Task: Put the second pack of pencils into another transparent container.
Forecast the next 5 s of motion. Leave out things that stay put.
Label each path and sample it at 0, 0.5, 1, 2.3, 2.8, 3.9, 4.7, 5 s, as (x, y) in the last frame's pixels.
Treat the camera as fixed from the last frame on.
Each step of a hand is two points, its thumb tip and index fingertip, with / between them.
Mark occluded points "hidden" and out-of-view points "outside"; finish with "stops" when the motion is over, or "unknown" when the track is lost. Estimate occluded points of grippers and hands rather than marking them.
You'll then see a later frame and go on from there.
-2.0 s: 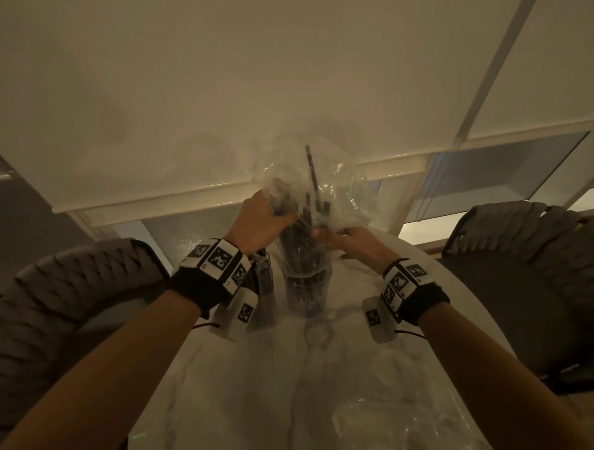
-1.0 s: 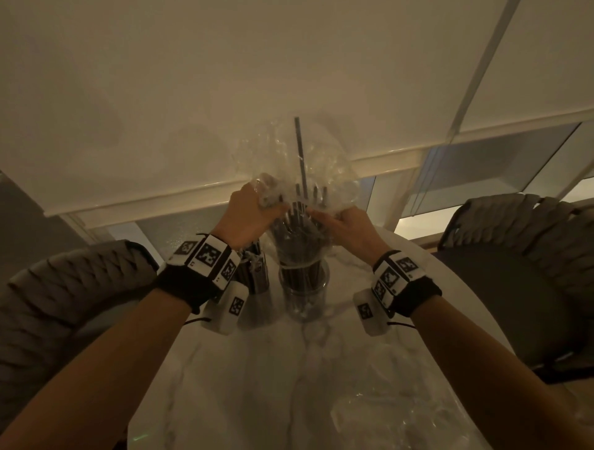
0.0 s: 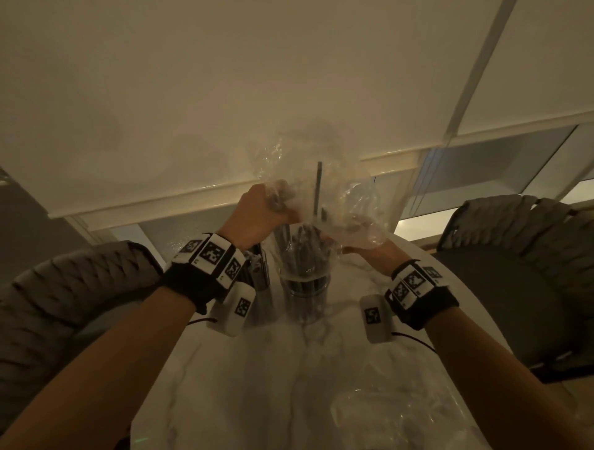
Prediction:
bundle of dark pencils: (303, 260) (310, 259) (308, 272) (308, 272) (308, 272) (308, 272) (311, 267) (311, 265)
clear plastic pencil bag: (316, 186) (335, 185) (341, 183) (460, 95) (382, 383) (356, 391) stops
left hand: (309, 216)/(301, 205) (336, 225)/(329, 205) (318, 211)/(303, 205) (354, 125)/(351, 113) (337, 382)/(335, 396) unknown
right hand: (338, 243)/(340, 226) (334, 233)/(336, 220) (341, 222)/(344, 210) (473, 162)/(481, 131) (441, 412)/outside unknown

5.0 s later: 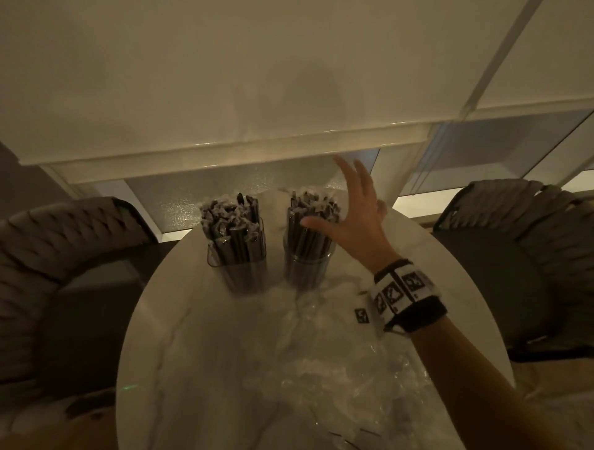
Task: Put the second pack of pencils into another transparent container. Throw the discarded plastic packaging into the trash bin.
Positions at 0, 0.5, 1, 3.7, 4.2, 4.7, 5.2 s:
clear plastic pencil bag: (339, 364) (339, 364) (339, 364) (339, 364) (339, 364) (306, 364) (300, 376)
crumpled clear plastic bag: (390, 408) (390, 408) (390, 408) (390, 408) (390, 408) (390, 408) outside

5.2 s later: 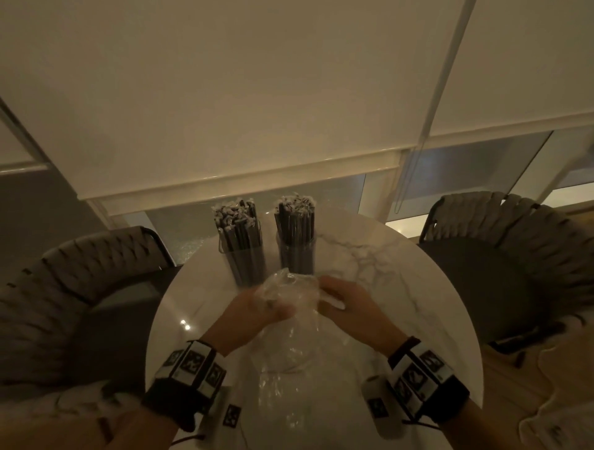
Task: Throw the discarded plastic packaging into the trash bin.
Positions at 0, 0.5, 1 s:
clear plastic pencil bag: (290, 329) (293, 305) (287, 324)
crumpled clear plastic bag: (297, 380) (303, 370) (302, 344)
left hand: (301, 310)/(289, 295) (278, 259)/(301, 268) (294, 355)/(283, 287)
right hand: (312, 302)/(304, 286) (297, 331)/(304, 282) (297, 320)/(293, 298)

